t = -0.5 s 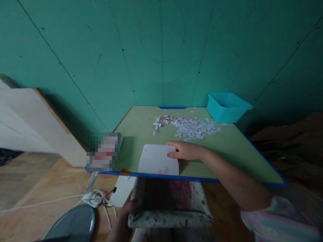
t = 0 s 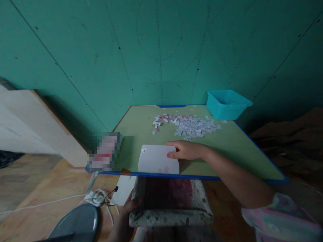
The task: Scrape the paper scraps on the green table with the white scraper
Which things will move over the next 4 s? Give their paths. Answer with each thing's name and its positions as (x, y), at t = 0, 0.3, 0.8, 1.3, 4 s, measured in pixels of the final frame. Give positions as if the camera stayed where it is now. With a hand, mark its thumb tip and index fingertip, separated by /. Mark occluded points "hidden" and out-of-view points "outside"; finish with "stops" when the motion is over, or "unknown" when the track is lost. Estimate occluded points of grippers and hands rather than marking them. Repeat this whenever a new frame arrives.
white plastic scraper: (159, 159) (158, 162) (157, 178) (160, 171) (177, 128)
white and pink paper scraps: (189, 125) (189, 125) (189, 125) (189, 125) (162, 120)
right hand: (168, 157)/(169, 156) (169, 165)/(171, 161) (176, 181)/(177, 175) (173, 175)/(177, 169) (185, 124)/(185, 121)

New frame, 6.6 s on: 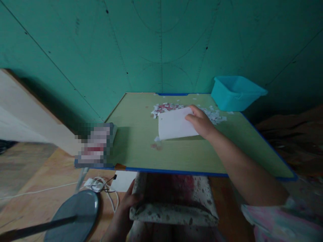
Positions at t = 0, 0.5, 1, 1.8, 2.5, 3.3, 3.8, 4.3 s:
white plastic scraper: (177, 124) (176, 124) (177, 122) (175, 124) (174, 126) (173, 125) (202, 110) (186, 120)
white and pink paper scraps: (167, 108) (166, 108) (165, 107) (167, 108) (168, 109) (170, 109) (192, 115) (192, 115)
right hand: (185, 117)/(184, 115) (185, 118)/(183, 115) (186, 117)/(184, 114) (184, 118)/(182, 114) (183, 119)/(181, 117) (182, 120)/(181, 117) (209, 104)/(211, 104) (195, 121)/(195, 116)

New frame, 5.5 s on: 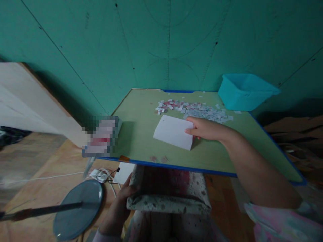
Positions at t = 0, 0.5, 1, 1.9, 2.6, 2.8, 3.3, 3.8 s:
white plastic scraper: (174, 132) (176, 120) (167, 142) (166, 141) (164, 148) (164, 148) (163, 144) (173, 112)
patterned fabric bin: hidden (168, 197) (173, 201) (164, 194) (167, 194) (166, 194) (167, 194) (172, 206)
right hand: (186, 132)/(186, 129) (187, 125)/(185, 120) (178, 142)/(181, 139) (177, 141)/(178, 138) (176, 146)/(177, 144) (176, 147)/(176, 144) (175, 142)/(176, 139) (184, 115)/(185, 113)

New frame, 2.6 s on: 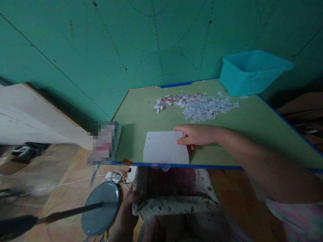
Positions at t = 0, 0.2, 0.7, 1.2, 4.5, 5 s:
white plastic scraper: (166, 147) (166, 147) (164, 143) (170, 108) (176, 115) (181, 115)
patterned fabric bin: (175, 192) (174, 192) (175, 192) (181, 204) (183, 198) (184, 196)
white and pink paper scraps: (198, 106) (198, 106) (198, 106) (198, 106) (184, 101) (180, 101)
left hand: (144, 190)/(145, 179) (143, 190)/(145, 178) (144, 189)/(142, 178) (146, 202)/(149, 182) (153, 200)/(146, 189) (153, 195)/(150, 179)
right hand: (177, 144)/(179, 142) (177, 145)/(178, 141) (176, 140)/(177, 137) (182, 110)/(183, 107) (187, 111)/(186, 104) (189, 111)/(191, 104)

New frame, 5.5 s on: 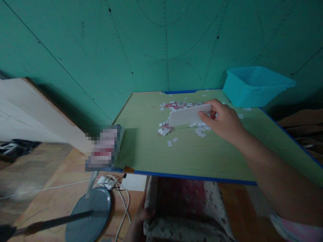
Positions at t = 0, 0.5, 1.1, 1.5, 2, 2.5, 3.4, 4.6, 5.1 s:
white plastic scraper: (189, 116) (186, 120) (189, 121) (191, 118) (194, 120) (188, 121) (188, 135) (199, 114) (185, 124)
left hand: (147, 198)/(152, 192) (149, 196)/(153, 191) (148, 198)/(152, 192) (147, 198)/(151, 192) (157, 210)/(156, 193) (153, 214)/(155, 193) stops
right hand: (200, 114)/(202, 109) (196, 118)/(199, 115) (199, 117)/(202, 114) (201, 115)/(205, 111) (203, 116)/(206, 111) (199, 117)/(200, 113) (200, 127)/(197, 121) (209, 111)/(212, 105) (196, 122)/(197, 116)

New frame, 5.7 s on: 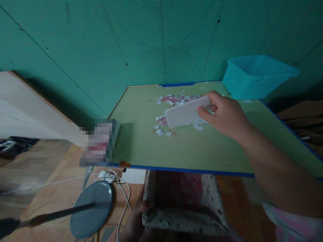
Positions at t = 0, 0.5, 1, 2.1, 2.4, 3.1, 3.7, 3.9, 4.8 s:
white plastic scraper: (188, 113) (178, 121) (177, 121) (181, 113) (182, 110) (186, 114) (185, 120) (186, 119) (184, 121)
white and pink paper scraps: (177, 100) (183, 102) (184, 102) (165, 120) (160, 125) (162, 123) (180, 101) (180, 101) (185, 101)
left hand: (151, 203)/(153, 180) (152, 204)/(154, 180) (152, 203)/(154, 183) (151, 204)/(152, 182) (152, 204)/(154, 182) (152, 204)/(153, 181) (152, 203)/(155, 182) (152, 202)/(154, 181) (153, 204)/(156, 186)
right hand: (199, 109)/(201, 104) (191, 117)/(191, 112) (191, 116)/(190, 110) unknown

